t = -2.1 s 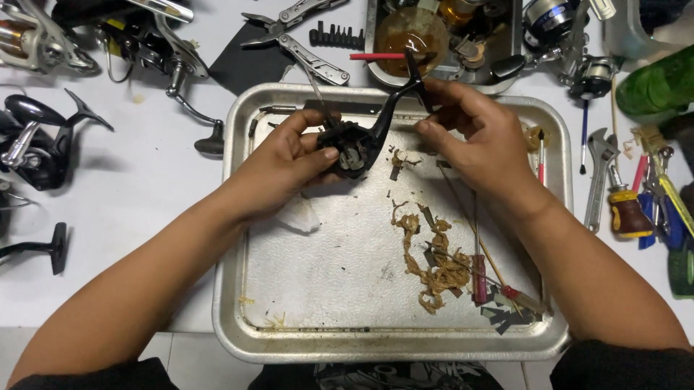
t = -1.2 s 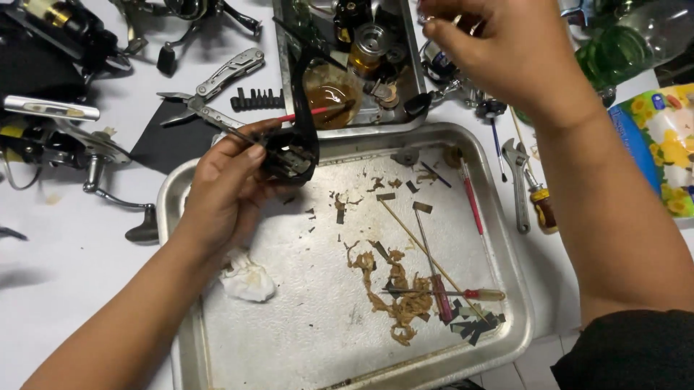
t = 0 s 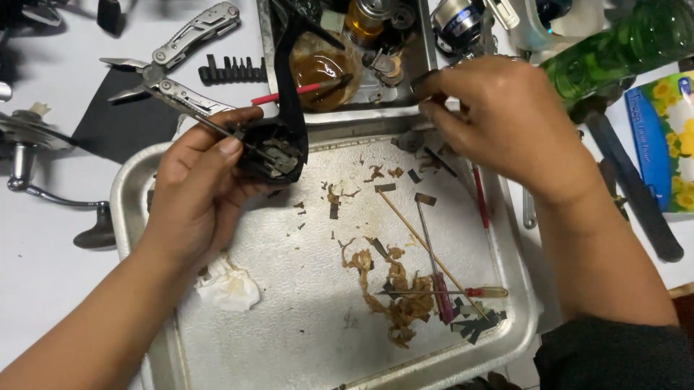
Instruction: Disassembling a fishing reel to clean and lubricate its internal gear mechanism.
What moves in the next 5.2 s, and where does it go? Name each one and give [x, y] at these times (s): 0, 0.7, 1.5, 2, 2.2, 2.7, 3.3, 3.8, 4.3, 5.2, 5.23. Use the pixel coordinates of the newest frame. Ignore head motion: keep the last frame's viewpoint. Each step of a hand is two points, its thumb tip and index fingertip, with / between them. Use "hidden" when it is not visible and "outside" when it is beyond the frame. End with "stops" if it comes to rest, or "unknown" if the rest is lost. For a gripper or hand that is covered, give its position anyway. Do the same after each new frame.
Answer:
black fishing reel body: [275, 149] [282, 148] [288, 154] [285, 159] [276, 153] [265, 159] [254, 161] [245, 151] [245, 133] [256, 145] [255, 145]
small metal gear: [409, 142] [421, 151] [425, 169] [446, 199] stops
clump of brown stained tissue strips: [393, 295] [393, 295] [393, 295] [393, 295] [393, 295] [395, 298] [411, 245] [412, 238] [411, 245] stops
left hand: [237, 145]/[253, 117] [249, 145]/[262, 125] [263, 152]/[275, 128] [256, 153]/[266, 122] [243, 146]/[253, 122] [228, 144]/[240, 137] [207, 138]/[215, 132] [186, 133]/[206, 121] [196, 129]/[221, 105] [211, 140]/[231, 112] [211, 140]/[231, 112]
right hand: [424, 99]/[424, 98] [417, 163]/[421, 148] [435, 187]/[432, 161] [453, 212]/[459, 195] [450, 214]/[456, 195] [397, 280]/[386, 264] [481, 234]/[486, 230] [450, 309]/[442, 300] [443, 88]/[437, 76] [391, 83]/[401, 94] [389, 86]/[402, 93]

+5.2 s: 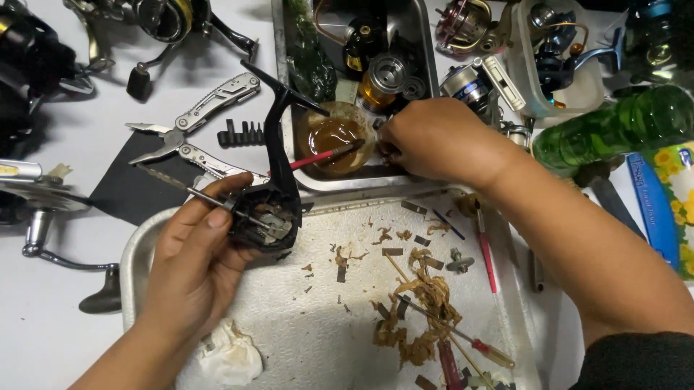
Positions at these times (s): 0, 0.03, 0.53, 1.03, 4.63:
clump of brown stained tissue strips: [421, 314] [421, 314] [421, 314] [421, 314] [445, 312]
left hand: [225, 216]/[246, 182] [225, 216]/[245, 182] [219, 213]/[239, 180] [213, 213]/[235, 179] [189, 221]/[206, 227]
right hand: [401, 151]/[410, 160] [398, 152]/[411, 159] [417, 107]/[413, 101] [416, 112]/[428, 107] [512, 325]/[517, 317]

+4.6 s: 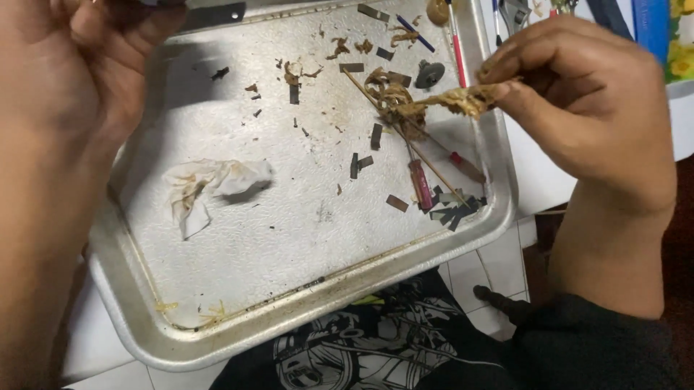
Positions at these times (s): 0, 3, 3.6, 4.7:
black fishing reel body: hidden [169, 38] [142, 53] [244, 202]
small metal gear: [428, 75] [428, 75] [476, 112] [424, 134]
clump of brown stained tissue strips: [418, 105] [405, 206] stops
left hand: outside outside [78, 29]/[104, 5] [235, 191]/[240, 180]
right hand: [489, 85]/[495, 79] [485, 85]/[484, 63] [486, 108]/[488, 98] outside

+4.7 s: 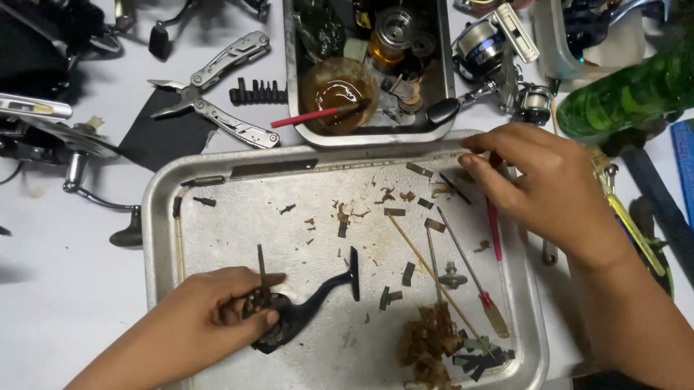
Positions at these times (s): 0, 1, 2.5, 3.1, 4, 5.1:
plastic cup of brown liquid with a red brush: [338, 95] [341, 97] [306, 13] [315, 57] [339, 104] [336, 116]
left hand: [274, 318]/[280, 302] [312, 80]/[308, 39] outside [264, 18]/[292, 16] [307, 70]/[302, 72] [375, 59]/outside
right hand: [466, 164]/[466, 149] [433, 139]/[435, 105] [333, 175]/[344, 149] [357, 181]/[388, 143] [458, 35]/[449, 22] [425, 45]/[439, 35]

